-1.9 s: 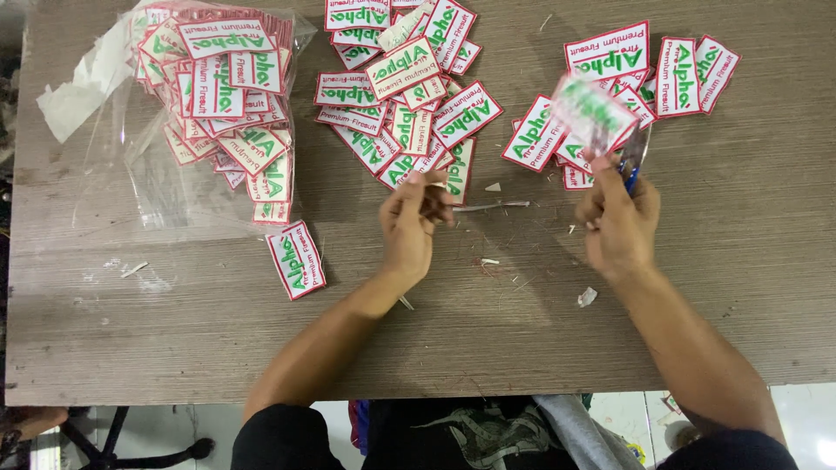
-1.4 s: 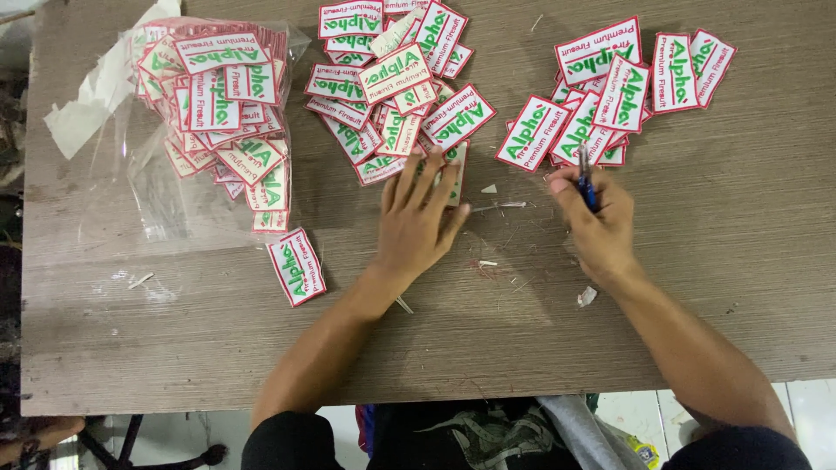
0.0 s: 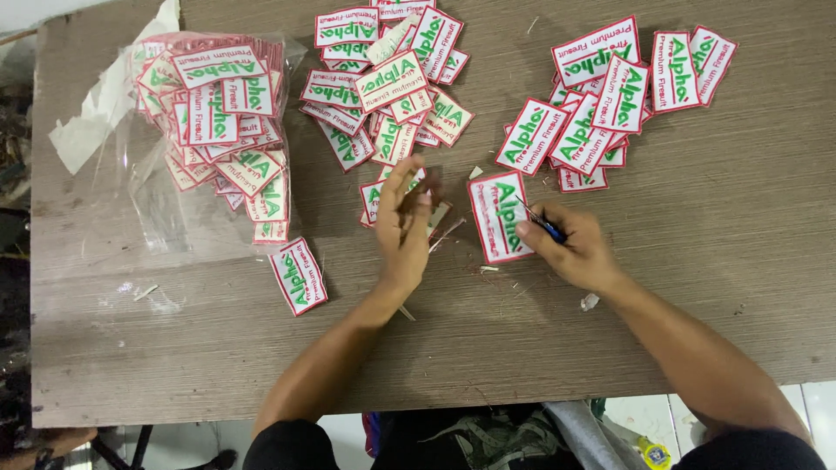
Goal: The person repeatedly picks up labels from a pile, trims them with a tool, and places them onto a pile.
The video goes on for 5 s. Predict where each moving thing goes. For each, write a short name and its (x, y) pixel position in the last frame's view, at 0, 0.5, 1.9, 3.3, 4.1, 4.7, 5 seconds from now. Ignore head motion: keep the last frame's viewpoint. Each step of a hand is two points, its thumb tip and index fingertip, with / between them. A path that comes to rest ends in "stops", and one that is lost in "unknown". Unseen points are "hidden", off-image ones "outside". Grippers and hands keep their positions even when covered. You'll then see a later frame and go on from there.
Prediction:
blue thread snips: (545, 225) (537, 245) (519, 227) (507, 225) (514, 230) (542, 217) (542, 217)
red-bordered Alpho label: (502, 217) (497, 254) (487, 220) (495, 217) (493, 221) (490, 227) (495, 228)
left hand: (424, 195)/(408, 160) (431, 198)/(421, 161) (477, 225)/(466, 187) (476, 225)/(463, 192) (475, 219)/(467, 194) (482, 224)/(472, 202) (412, 187)/(415, 164)
right hand: (524, 226)/(529, 235) (515, 250)/(524, 258) (501, 229)/(526, 217) (496, 231)/(522, 225) (500, 232)/(522, 230) (516, 222)/(530, 216) (516, 221)/(525, 222)

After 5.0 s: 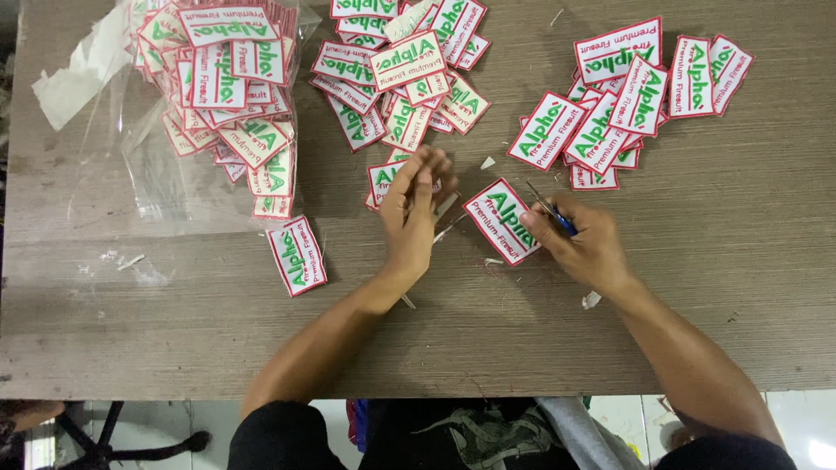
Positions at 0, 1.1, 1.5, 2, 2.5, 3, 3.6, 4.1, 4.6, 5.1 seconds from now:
blue thread snips: (554, 214) (554, 216) (552, 210) (543, 217) (539, 228) (551, 231) (549, 233) (549, 233) (563, 223) (558, 227)
red-bordered Alpho label: (506, 222) (515, 222) (507, 221) (489, 248) (488, 254) (491, 251) (490, 250) (489, 251) (493, 247) (500, 239)
left hand: (428, 173)/(432, 149) (490, 215)/(483, 178) (477, 215)/(476, 187) (489, 227)/(495, 233) (493, 232)/(497, 244) (495, 233)/(499, 245) (495, 233)/(499, 243) (497, 234)/(501, 242) (497, 227)/(501, 234) (507, 247)/(497, 190)
right hand: (528, 216)/(536, 218) (522, 215)/(541, 189) (529, 206)/(529, 221) (526, 219)/(545, 200) (527, 232)/(544, 217) (533, 238)/(553, 221) (532, 237)/(551, 227) (531, 236)/(551, 227) (545, 228)/(552, 220) (533, 228)/(536, 234)

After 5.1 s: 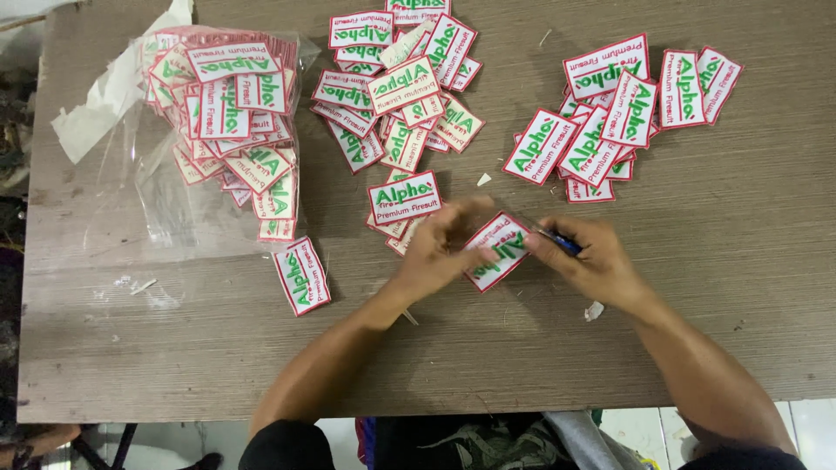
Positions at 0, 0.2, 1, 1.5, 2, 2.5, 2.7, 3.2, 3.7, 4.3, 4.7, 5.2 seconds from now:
blue thread snips: (554, 238) (564, 227) (538, 230) (533, 235) (537, 241) (540, 239) (538, 239) (541, 240) (536, 242) (534, 243) (536, 243) (529, 244)
red-bordered Alpho label: (496, 251) (500, 237) (515, 218) stops
left hand: (503, 258)/(492, 203) (438, 192)/(457, 186) (488, 227)/(494, 211) (490, 238)/(489, 226) (493, 242)/(494, 232) (492, 244)/(498, 220) (488, 245)/(492, 220) (490, 242)/(491, 216) (486, 245)/(470, 188) stops
right hand: (529, 239)/(533, 245) (542, 228)/(543, 233) (526, 234)/(550, 220) (519, 238)/(540, 229) (522, 241)/(540, 236) (524, 243)/(551, 231) (526, 240)/(551, 229) (525, 243)/(549, 227) (520, 245)/(547, 231) (518, 241)/(548, 234) (516, 246)/(547, 236) (510, 244)/(545, 235)

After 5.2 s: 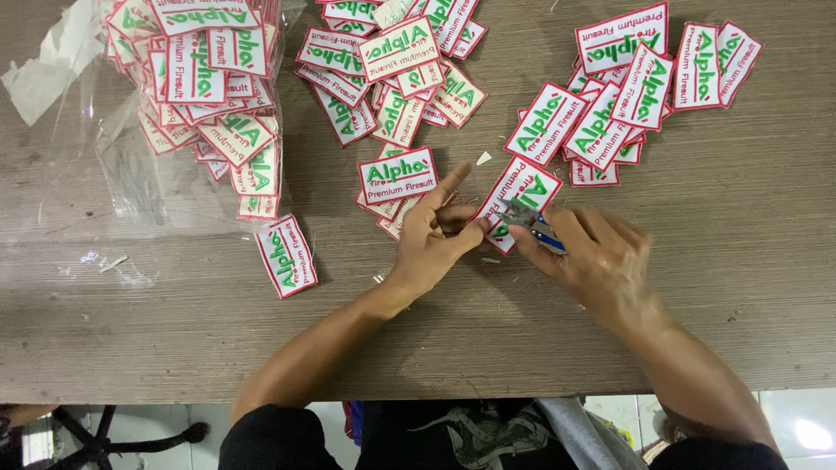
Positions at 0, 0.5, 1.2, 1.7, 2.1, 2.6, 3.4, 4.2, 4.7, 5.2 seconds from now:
blue thread snips: (536, 227) (543, 223) (540, 228) (530, 229) (542, 228) (549, 227) (543, 227) (579, 203) (538, 213) (541, 213)
red-bordered Alpho label: (517, 205) (516, 202) (518, 211) (526, 220) (518, 208) (525, 211) (526, 201) (521, 195) (529, 205) (532, 213)
left hand: (486, 225)/(470, 165) (485, 220)/(467, 163) (486, 223)/(468, 165) (489, 236)/(479, 174) (491, 225)/(471, 164) (486, 221)/(470, 164) (490, 216)/(476, 171) (495, 210)/(495, 196) (495, 213)/(500, 204) (511, 215)/(521, 212)
right hand: (515, 227)/(552, 218) (524, 224)/(554, 216) (523, 226)/(553, 214) (517, 230)/(543, 215) (522, 229)/(549, 214) (535, 222)/(557, 215) (524, 222)/(548, 214) (550, 187)/(557, 204) (525, 218)/(546, 202) (529, 217)/(551, 203)

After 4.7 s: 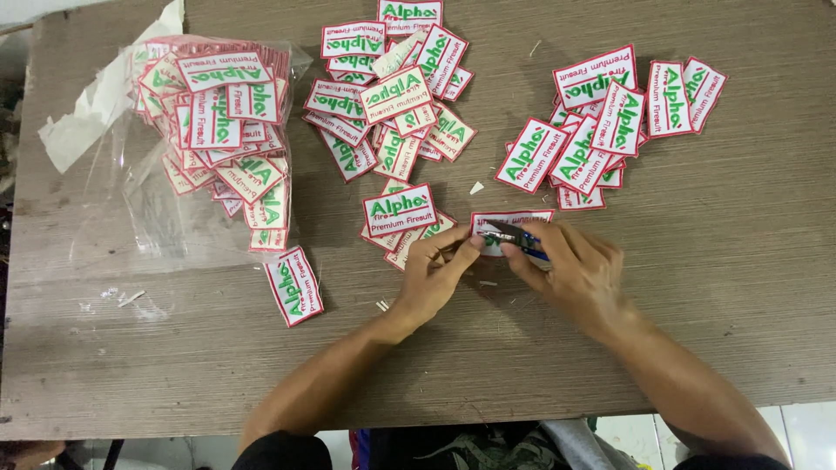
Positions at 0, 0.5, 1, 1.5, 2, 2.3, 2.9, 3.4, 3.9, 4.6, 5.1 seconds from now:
blue thread snips: (520, 240) (523, 241) (528, 240) (524, 246) (537, 253) (538, 246) (543, 246) (530, 239) (526, 248) (526, 244) (537, 247)
red-bordered Alpho label: (512, 234) (514, 241) (516, 247) (514, 250) (501, 263) (500, 258) (503, 255) (494, 256) (485, 248) (479, 251) (502, 264)
left hand: (482, 241)/(487, 233) (494, 243)/(504, 240) (497, 248)/(502, 241) (488, 251)/(496, 240) (480, 250)/(484, 240) (469, 229)/(475, 227) (460, 225)/(465, 220) (476, 234)/(477, 225) (468, 241)/(475, 237) (472, 242)/(487, 236) (484, 246)/(484, 241)
right hand: (508, 245)/(526, 230) (512, 245)/(531, 231) (515, 242)/(539, 228) (509, 249)/(535, 233) (510, 254)/(522, 248) (517, 250)/(523, 246) (526, 243)/(527, 241) (510, 249)/(534, 228) (516, 247)/(536, 237) (510, 246)/(534, 236) (512, 254)/(520, 246)

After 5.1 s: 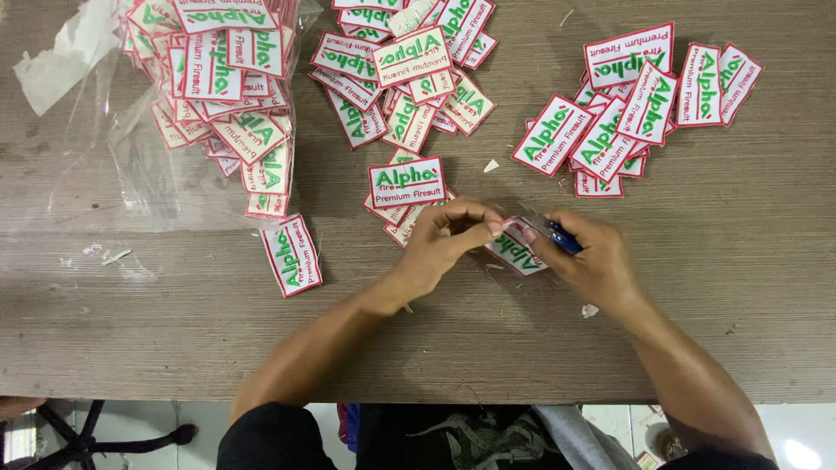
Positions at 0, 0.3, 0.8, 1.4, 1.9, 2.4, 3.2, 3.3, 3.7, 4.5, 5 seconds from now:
blue thread snips: (554, 231) (549, 234) (544, 235) (543, 236) (535, 240) (522, 228) (509, 220) (508, 219) (546, 230) (542, 228) (552, 219)
red-bordered Alpho label: (517, 247) (515, 256) (514, 254) (516, 252) (527, 265) (529, 212) (532, 209) (535, 211) (523, 231) (510, 225) (519, 225)
left hand: (503, 227)/(503, 221) (502, 240)/(505, 233) (507, 239)/(513, 227) (502, 226)/(502, 229) (506, 231)/(508, 228) (482, 202)/(489, 209) (483, 208)/(486, 217) (487, 210)/(492, 218) (485, 209)/(501, 216) (504, 224)/(499, 204) (492, 220)/(518, 207)
right hand: (527, 237)/(536, 229) (533, 239)/(545, 239) (526, 240)/(538, 240) (530, 239)/(544, 243) (526, 233)/(545, 243) (514, 234)/(540, 227) (503, 227)/(524, 218) (506, 227)/(525, 219) (516, 230)/(538, 212) (521, 218)/(530, 239) (531, 214)/(534, 232)

